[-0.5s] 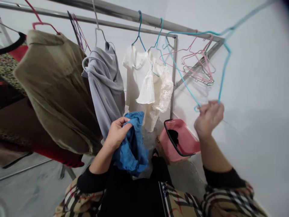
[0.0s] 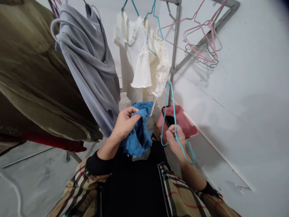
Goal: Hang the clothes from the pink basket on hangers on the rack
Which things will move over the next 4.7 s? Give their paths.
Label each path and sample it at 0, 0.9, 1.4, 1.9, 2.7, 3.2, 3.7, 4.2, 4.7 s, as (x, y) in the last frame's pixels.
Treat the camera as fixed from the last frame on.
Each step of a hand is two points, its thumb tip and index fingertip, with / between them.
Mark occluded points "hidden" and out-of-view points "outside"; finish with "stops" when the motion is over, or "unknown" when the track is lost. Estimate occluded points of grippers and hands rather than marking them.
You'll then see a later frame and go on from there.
blue ruffled top: (139, 131) (151, 135) (144, 135) (135, 132) (147, 132) (139, 129) (137, 130) (139, 129) (141, 130)
turquoise hanger: (174, 124) (165, 114) (173, 135) (167, 139) (162, 127) (159, 118) (143, 116) (139, 113) (146, 117)
left hand: (143, 114)/(141, 115) (137, 118)/(136, 118) (139, 118)/(136, 124) (135, 113)/(135, 115) (139, 124)/(142, 120) (127, 118)/(132, 114) (114, 119)/(118, 117) (112, 120)/(113, 120) (120, 120)/(120, 124)
right hand: (165, 130)/(168, 131) (168, 122)/(168, 121) (181, 138)/(175, 136) (177, 139)/(174, 138) (157, 126)/(159, 130) (168, 129)/(167, 129) (164, 124)/(162, 122) (168, 133)/(165, 130) (166, 124)/(164, 124)

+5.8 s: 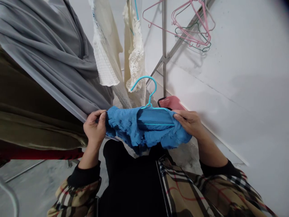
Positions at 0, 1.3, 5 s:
blue ruffled top: (142, 130) (155, 130) (156, 61)
turquoise hanger: (150, 110) (155, 109) outside
black top with white lace collar: (169, 96) (108, 106) hidden
right hand: (174, 116)/(168, 113) (196, 123)/(190, 125) unknown

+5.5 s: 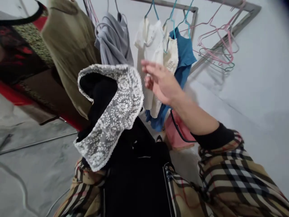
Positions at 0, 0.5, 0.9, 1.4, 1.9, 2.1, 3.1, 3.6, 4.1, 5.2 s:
pink hanger: (205, 33) (205, 33) (205, 33) (205, 33) (205, 33) (205, 33) (197, 84) (193, 108) hidden (179, 132)
right hand: (145, 67)/(141, 64) (151, 119)/(148, 122) (172, 112)/(171, 112) (168, 116)/(165, 112) (176, 123)/(172, 115) (187, 118)/(176, 111) unknown

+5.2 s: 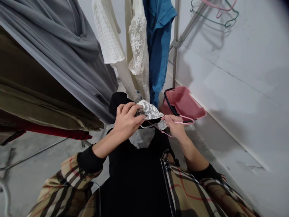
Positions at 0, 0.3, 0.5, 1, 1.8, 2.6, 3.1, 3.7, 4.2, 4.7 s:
pink hanger: (165, 125) (165, 124) (165, 126) (170, 126) (160, 118) (163, 113) (144, 108) (138, 115) (136, 117) (131, 116)
left hand: (144, 119)/(144, 117) (133, 108)/(132, 96) (129, 107)/(129, 102) (125, 100)/(126, 101) (144, 120)/(145, 112) (134, 115)/(137, 109) (117, 113)/(117, 108) (122, 115)/(121, 110) (124, 120)/(124, 114) (120, 119)/(118, 115)
right hand: (165, 116)/(161, 120) (170, 117)/(166, 122) (174, 119)/(170, 124) (177, 120)/(175, 127) (160, 111)/(158, 119) (153, 118)/(152, 117) (181, 111)/(179, 108) (185, 111)/(176, 119) (157, 116)/(153, 117) (158, 120)/(157, 117)

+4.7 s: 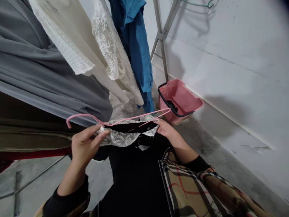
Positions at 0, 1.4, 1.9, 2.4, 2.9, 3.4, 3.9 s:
pink hanger: (122, 124) (125, 124) (123, 123) (123, 121) (136, 117) (136, 117) (138, 119)
left hand: (108, 131)/(105, 127) (116, 131)/(116, 128) (113, 126)/(111, 123) (115, 123)/(115, 120) (112, 122)/(113, 121) (114, 122)/(111, 112) (114, 126)/(120, 118)
right hand: (153, 121)/(151, 118) (171, 105)/(169, 101) (160, 126)/(157, 123) (157, 117)/(158, 118) (164, 115)/(163, 114) (167, 114)/(166, 114) (166, 115)/(165, 115)

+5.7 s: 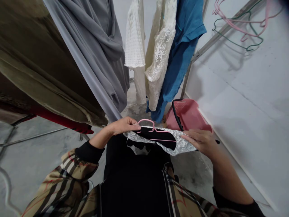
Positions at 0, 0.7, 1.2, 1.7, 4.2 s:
pink hanger: (155, 133) (155, 128) (166, 126) (186, 126) hidden
left hand: (142, 129)/(140, 132) (134, 126)/(139, 124) (147, 121)/(147, 114) (165, 115)/(165, 110) (5, 78)/outside
right hand: (183, 136)/(182, 136) (183, 133)/(182, 132) (197, 136)/(193, 138) (230, 156)/(221, 152) unknown

